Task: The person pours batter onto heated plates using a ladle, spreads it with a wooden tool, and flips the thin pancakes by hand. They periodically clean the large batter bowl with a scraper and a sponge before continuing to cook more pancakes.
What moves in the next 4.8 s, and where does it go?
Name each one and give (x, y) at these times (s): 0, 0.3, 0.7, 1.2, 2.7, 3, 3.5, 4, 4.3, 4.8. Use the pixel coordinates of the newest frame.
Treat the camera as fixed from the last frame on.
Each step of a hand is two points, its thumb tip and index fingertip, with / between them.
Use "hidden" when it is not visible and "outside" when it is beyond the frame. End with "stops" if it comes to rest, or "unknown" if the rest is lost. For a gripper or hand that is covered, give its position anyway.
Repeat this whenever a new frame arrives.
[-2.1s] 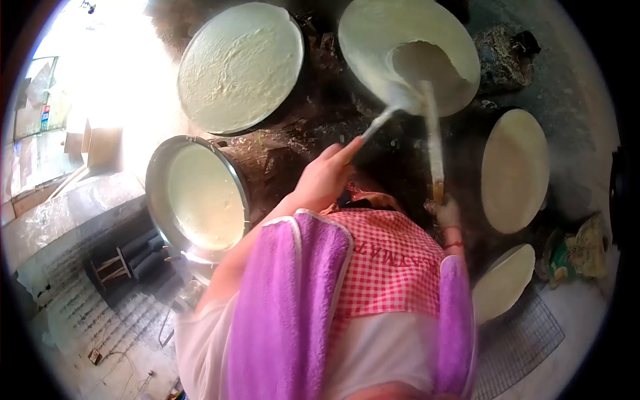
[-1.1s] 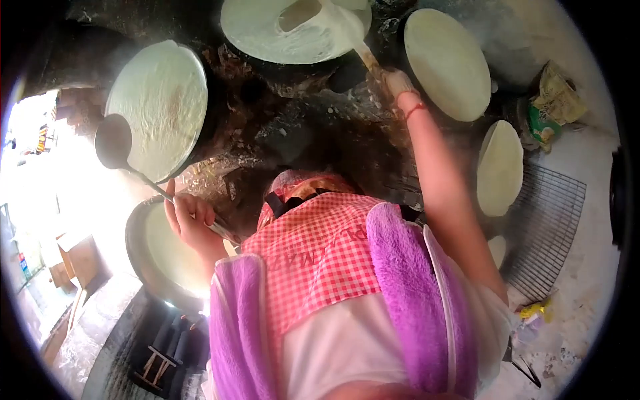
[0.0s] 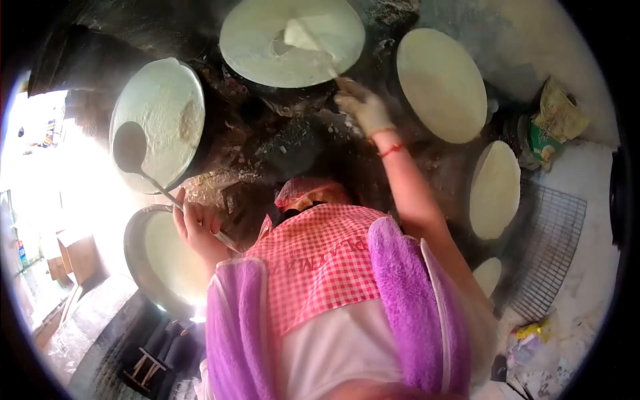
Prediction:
metal ladle: (158, 187) (151, 193) (205, 121) (280, 96) (169, 312) (171, 319) (160, 310) (162, 301) (165, 301) (159, 282)
long wooden batter spreader: (322, 58) (310, 57) (294, 60) (284, 76) (188, 114) (176, 158) (135, 173) (165, 111) (163, 115) (190, 111)
left hand: (187, 207)/(183, 191) (178, 209)/(174, 194) (226, 152)/(228, 139) (291, 97)/(298, 94) (179, 324)/(176, 309) (180, 330)/(176, 315) (169, 323)/(167, 307) (174, 316)/(171, 302) (177, 315)/(173, 300) (172, 299)/(168, 283)
right hand: (341, 99)/(342, 84) (321, 92)/(323, 80) (326, 93)/(321, 83) (321, 115)/(314, 103) (219, 149)/(214, 145) (200, 183)/(193, 178) (169, 185)/(169, 180) (188, 114)/(200, 112) (190, 115)/(205, 109) (222, 116)/(230, 107)

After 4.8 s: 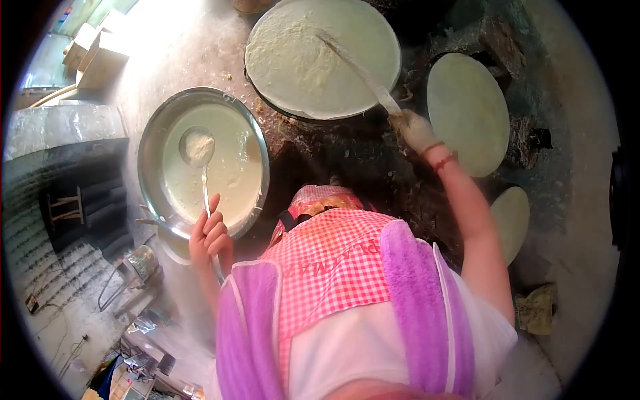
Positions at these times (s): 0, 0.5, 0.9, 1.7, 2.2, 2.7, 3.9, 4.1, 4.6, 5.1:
metal ladle: (205, 185) (199, 184) (186, 190) (179, 222) (175, 218) (184, 198) (214, 195) (227, 191) (255, 182) (248, 180)
long wooden batter spreader: (370, 82) (362, 103) (355, 131) (259, 117) (282, 137) (282, 141) (244, 136) (256, 142) (298, 167) (272, 206)
left hand: (204, 213)/(217, 196) (195, 214)/(208, 197) (175, 217)/(188, 203) (168, 247)/(177, 234) (165, 243)/(172, 231) (172, 224)/(183, 213) (211, 193)/(209, 199) (229, 188)/(229, 191) (271, 183)/(277, 182) (234, 247)/(239, 242)
right hand: (392, 119)/(397, 116) (386, 144)/(392, 141) (369, 178)/(373, 177) (267, 162)/(274, 139) (302, 190)/(306, 168) (297, 195)/(306, 169) (276, 202)/(276, 185) (283, 214)/(284, 197) (317, 237)/(318, 219) (299, 254)/(298, 236)

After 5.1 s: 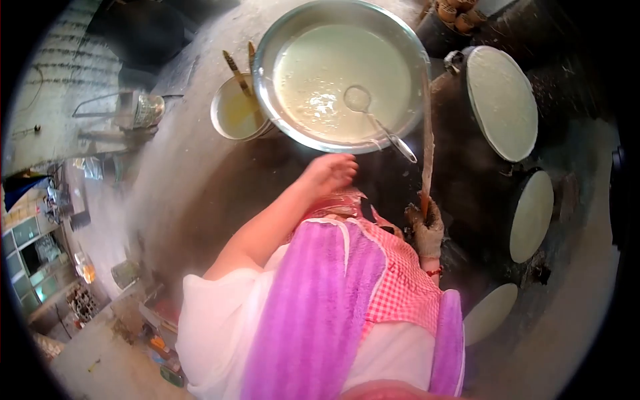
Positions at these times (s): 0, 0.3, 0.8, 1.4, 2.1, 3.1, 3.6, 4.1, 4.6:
long wooden batter spreader: (428, 155) (398, 113) (381, 71) (385, 80) (394, 92) (377, 72) (380, 78) (384, 81) (394, 45)
yellow plastic scraper: (239, 110) (239, 110) hidden hidden (274, 68) (325, 79) (329, 80) (326, 76) (354, 44)
left hand: (342, 156)/(347, 157) (240, 119)/(241, 115) (250, 110)/(260, 107) (241, 117)/(245, 116) (269, 73)/(270, 67) (321, 81)/(321, 78) (327, 79)/(327, 76) (327, 75)/(329, 73) (349, 54)/(356, 43)
right hand: (413, 210)/(421, 195) (387, 163)/(393, 150) (370, 125)/(380, 119) (380, 144)/(393, 130) (388, 132)/(397, 113) (378, 129)/(386, 116) (376, 133)/(384, 119) (376, 129)/(387, 117) (405, 76)/(403, 67)

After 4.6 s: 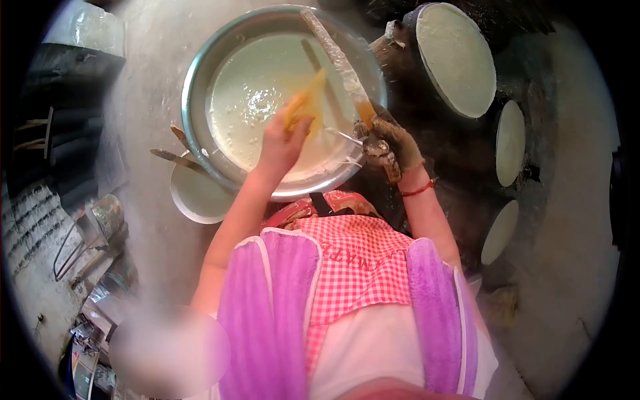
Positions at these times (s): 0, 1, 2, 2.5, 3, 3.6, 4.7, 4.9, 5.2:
long wooden batter spreader: (348, 78) (345, 81) (331, 90) (348, 96) (388, 116) (401, 121) (385, 127) (367, 148) (360, 130)
yellow plastic scraper: (305, 104) (251, 57) (341, 103) (243, 53) (253, 126) (241, 153) (218, 101) (220, 175) (281, 192)
left hand: (303, 117)/(304, 97) (251, 59)/(247, 43) (324, 111)/(342, 89) (247, 54)/(242, 41) (260, 125)/(253, 115) (236, 152)/(234, 142) (213, 95)/(212, 94) (222, 163)/(222, 159) (276, 190)/(276, 184)
right hand: (379, 123)/(365, 99) (384, 137)/(365, 115) (339, 148)/(342, 142) (375, 172)/(374, 158) (391, 187)/(389, 167) (412, 164)/(407, 153) (389, 153)/(392, 147) (380, 175)/(385, 165) (379, 185)/(374, 182)

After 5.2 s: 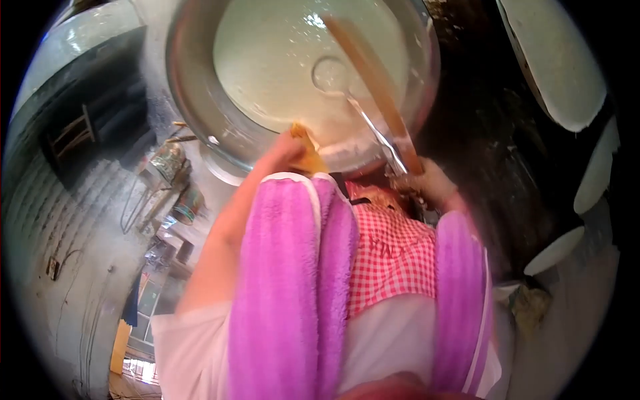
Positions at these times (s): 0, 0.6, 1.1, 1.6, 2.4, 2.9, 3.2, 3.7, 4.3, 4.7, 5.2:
metal ladle: (357, 108) (356, 89) (358, 88) (337, 89) (235, 137) (248, 122) stops
long wooden batter spreader: (383, 98) (385, 88) (377, 85) (340, 102) (182, 157) (399, 57) (399, 60) (397, 36) (416, 36) (390, 40) (301, 100)
yellow plastic scraper: (308, 150) (310, 111) (243, 129) (267, 126) (300, 130) (290, 146) (345, 119) (358, 58) (240, 3) (203, 33) (250, 143)
left hand: (301, 149)/(304, 140) (306, 110)/(308, 89) (246, 133)/(226, 108) (260, 130)/(252, 117) (299, 144)/(297, 137) (294, 152)/(298, 142) (345, 114)/(347, 105) (349, 51)/(354, 51) outside (203, 34)/(200, 34) (241, 145)/(241, 122)
right hand: (394, 183)/(395, 170) (391, 161)/(399, 163) (384, 157)/(391, 155) (349, 173)/(355, 167) (228, 193)/(231, 184) (384, 97)/(388, 92) (378, 99)/(383, 98) (372, 98)/(379, 92) (376, 105)/(393, 96) (380, 119)/(397, 99) (364, 158)/(365, 139)

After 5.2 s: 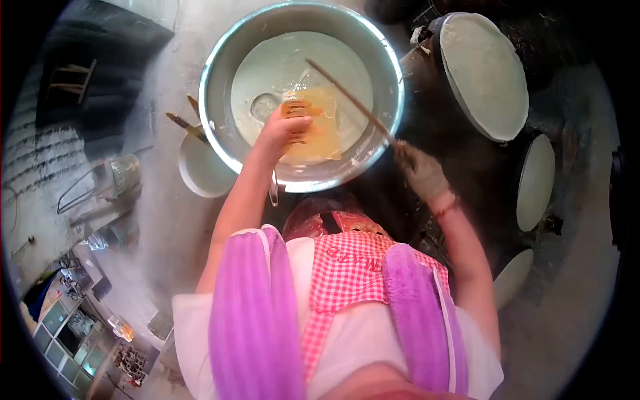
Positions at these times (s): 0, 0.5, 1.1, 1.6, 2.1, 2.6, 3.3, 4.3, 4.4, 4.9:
long wooden batter spreader: (362, 108) (375, 134) (421, 115) (392, 135) (410, 135) (371, 131) (396, 137) (388, 100) (389, 103) (416, 128)
yellow plastic scraper: (311, 124) (329, 93) (369, 149) (379, 147) (258, 162) hidden hidden hidden hidden hidden
left hand: (308, 119)/(308, 106) (324, 87)/(330, 86) (372, 137)/(366, 141) (376, 141)/(377, 137) (253, 166)/(254, 158) (248, 165)/(246, 162) (215, 148)/(218, 150) (367, 49)/(370, 50) (360, 41)/(363, 42) (343, 50)/(339, 43)
right hand: (398, 159)/(399, 147) (396, 170)/(394, 166) (430, 167)/(426, 161) (403, 180)/(401, 175) (409, 178)/(407, 177) (373, 178)/(373, 180) (391, 182)/(388, 171) (399, 151)/(395, 147) (403, 160)/(398, 156) (412, 188)/(408, 181)

